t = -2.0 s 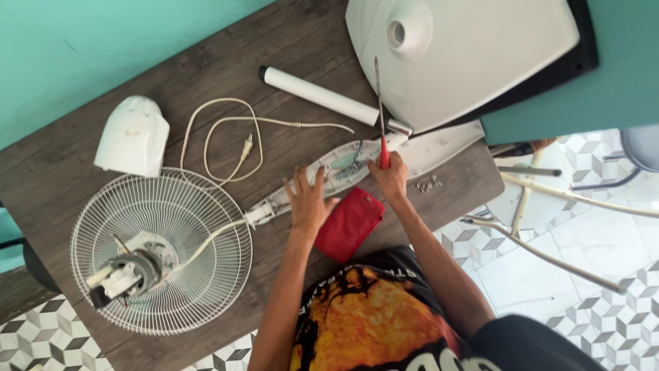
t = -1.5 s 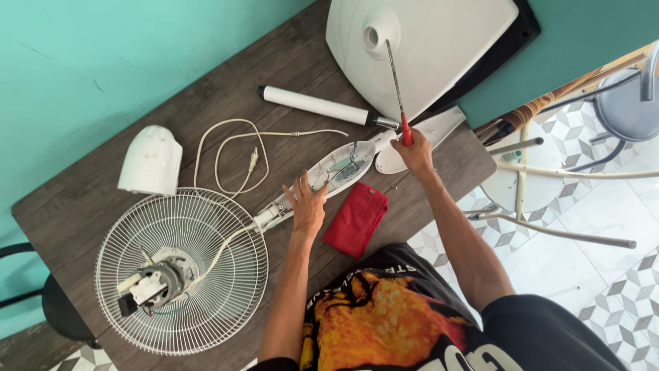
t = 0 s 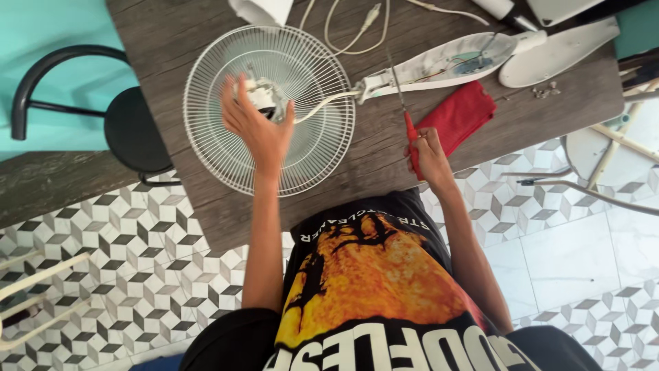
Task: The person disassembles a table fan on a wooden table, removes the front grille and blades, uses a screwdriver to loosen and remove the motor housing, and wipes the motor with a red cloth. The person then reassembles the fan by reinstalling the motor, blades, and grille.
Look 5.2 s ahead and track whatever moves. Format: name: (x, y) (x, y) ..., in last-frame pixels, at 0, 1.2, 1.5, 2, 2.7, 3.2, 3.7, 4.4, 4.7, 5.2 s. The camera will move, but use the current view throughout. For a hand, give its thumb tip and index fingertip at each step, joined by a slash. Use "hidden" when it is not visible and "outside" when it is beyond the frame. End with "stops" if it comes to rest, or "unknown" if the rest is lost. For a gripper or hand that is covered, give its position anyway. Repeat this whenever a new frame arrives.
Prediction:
red screwdriver with yellow cap: (408, 122) (348, 136) (332, 121) (321, 120) (334, 115) (349, 123) (336, 125) (315, 104) (309, 101) (315, 101)
left hand: (293, 102)/(242, 81) (283, 100)/(282, 60) (281, 97)/(279, 60) (282, 101)/(280, 61) (285, 101)/(279, 61) (286, 101)/(280, 62) (288, 100)/(283, 61) (288, 102)/(283, 62) (289, 102)/(283, 62) (296, 109)/(272, 62)
right hand: (417, 138)/(414, 136) (368, 126)/(380, 122) (348, 113)/(357, 110) (338, 108)/(345, 105) (352, 103)/(386, 100) (371, 116)/(416, 114) (358, 112)/(387, 110) (310, 97)/(333, 90) (299, 97)/(314, 84) (303, 67)/(313, 88)

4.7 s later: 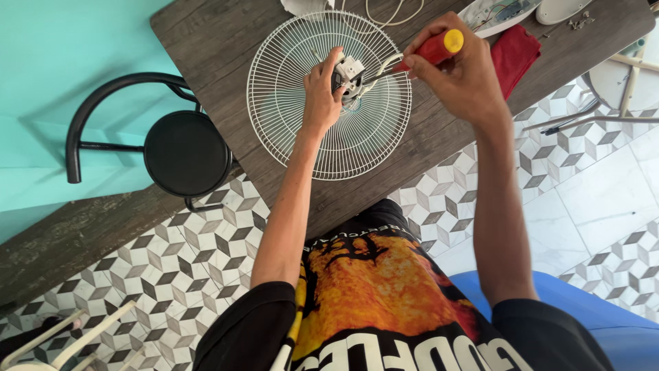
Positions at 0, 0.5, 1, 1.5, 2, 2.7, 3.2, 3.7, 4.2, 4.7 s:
red screwdriver with yellow cap: (418, 59) (420, 60) (416, 50) (430, 66) (419, 73) (417, 64) (402, 32) (402, 58) (407, 52) (404, 42)
left hand: (345, 91)/(341, 50) (358, 94)/(334, 50) (358, 91)/(332, 49) (356, 91)/(328, 51) (361, 92)/(334, 52) (360, 93)/(335, 51) (358, 95)/(335, 49) (356, 94)/(331, 49) stops
right hand: (407, 56)/(423, 39) (407, 27)/(416, 47) (436, 6)/(442, 35) (468, 24)/(466, 52) (462, 34)/(459, 57) (440, 21)/(453, 33) (391, 18)/outside (410, 17)/(432, 8) (428, 14)/(448, 9) (417, 2)/outside

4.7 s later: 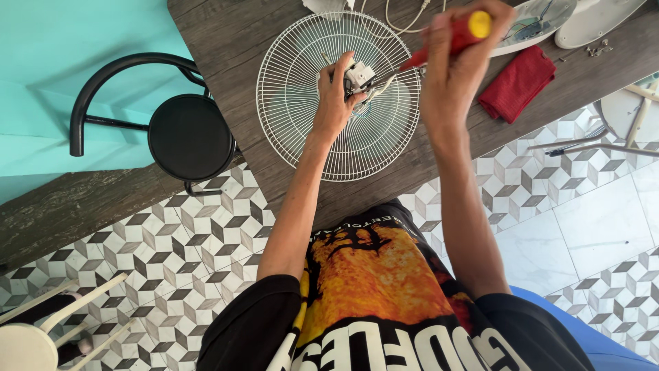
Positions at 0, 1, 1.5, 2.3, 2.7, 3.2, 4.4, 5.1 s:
red screwdriver with yellow cap: (422, 56) (421, 66) (429, 68) (442, 47) (436, 50) (426, 39) (421, 20) (422, 22)
left hand: (366, 95)/(354, 55) (367, 86)/(364, 45) (367, 89)/(359, 47) (373, 94)/(372, 47) (372, 97)/(373, 49) (374, 98)/(365, 35) (426, 42)/outside (430, 41)/(427, 2)
right hand: (440, 17)/(465, 11) (435, 22)/(448, 30) (432, 25)/(437, 41) (439, 25)/outside (451, 23)/outside (450, 16)/outside (422, 6)/outside (412, 17)/outside

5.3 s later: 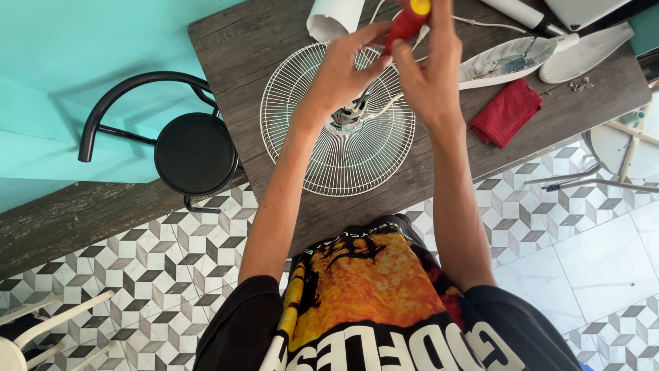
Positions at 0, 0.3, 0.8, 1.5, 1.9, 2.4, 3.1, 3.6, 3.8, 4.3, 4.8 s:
red screwdriver with yellow cap: (393, 43) (389, 42) (388, 41) (381, 44) (381, 46) (386, 45) (385, 54) (386, 47) (388, 55) (385, 48) (386, 41)
left hand: (395, 62)/(400, 25) (398, 61)/(397, 19) (388, 62)/(394, 28) (395, 62)/(388, 21) (392, 68)/(388, 36) (389, 69)/(391, 40) (399, 73)/(390, 33) (393, 66)/(390, 35) (396, 76)/(387, 43) (394, 62)/(387, 33) (391, 63)/(391, 40)
right hand: (393, 34)/outside (388, 23)/outside (387, 32)/outside (375, 25)/outside (379, 29)/outside (388, 35)/outside (374, 32)/outside (387, 34)/outside (379, 36)/outside (379, 28)/outside (385, 36)/outside

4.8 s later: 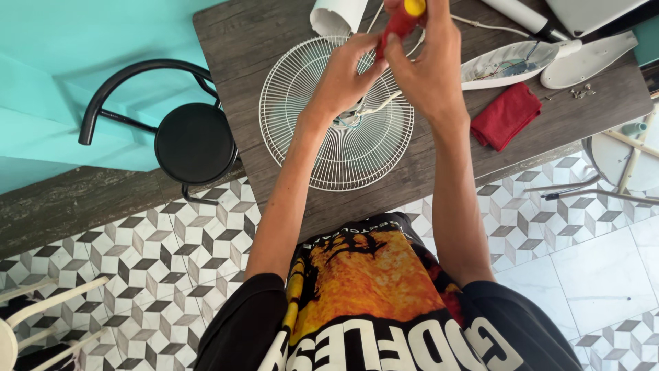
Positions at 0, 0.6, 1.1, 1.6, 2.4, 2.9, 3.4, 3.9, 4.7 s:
red screwdriver with yellow cap: (387, 41) (377, 46) (355, 42) (335, 58) (350, 81) stops
left hand: (392, 63)/(393, 40) (391, 65)/(380, 41) (377, 48)/(363, 26) (344, 62)/(336, 54) (355, 99)/(346, 81) stops
right hand: (385, 36)/outside (415, 57)/(421, 46) (349, 114)/(360, 109) (355, 112)/(360, 112) (362, 108)/(372, 104) (362, 110)/(381, 100) (361, 110)/(369, 112) stops

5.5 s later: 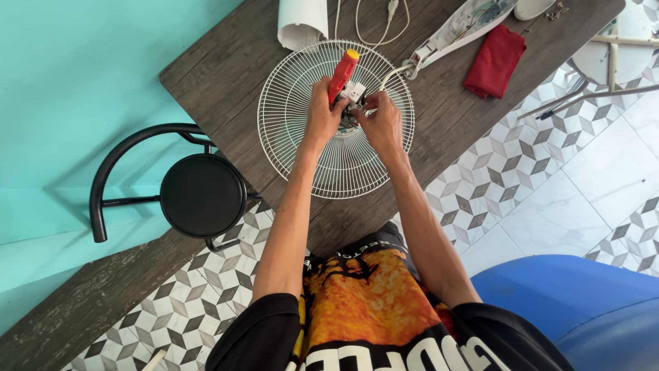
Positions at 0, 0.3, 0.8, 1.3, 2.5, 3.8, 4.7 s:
red screwdriver with yellow cap: (339, 81) (340, 81) (340, 81) (336, 81) (327, 97) (492, 92) (446, 70)
left hand: (349, 100)/(339, 84) (349, 99)/(338, 85) (350, 98)/(340, 84) (348, 100)/(335, 86) (342, 96)/(332, 94) (502, 95)/(499, 91) (461, 75)/(456, 74)
right hand: (357, 110)/(369, 104) (361, 109)/(366, 105) (359, 107)/(366, 107) (359, 105)/(368, 99) (380, 101)/(378, 98) (538, 61)/(538, 58) (441, 91)/(438, 90)

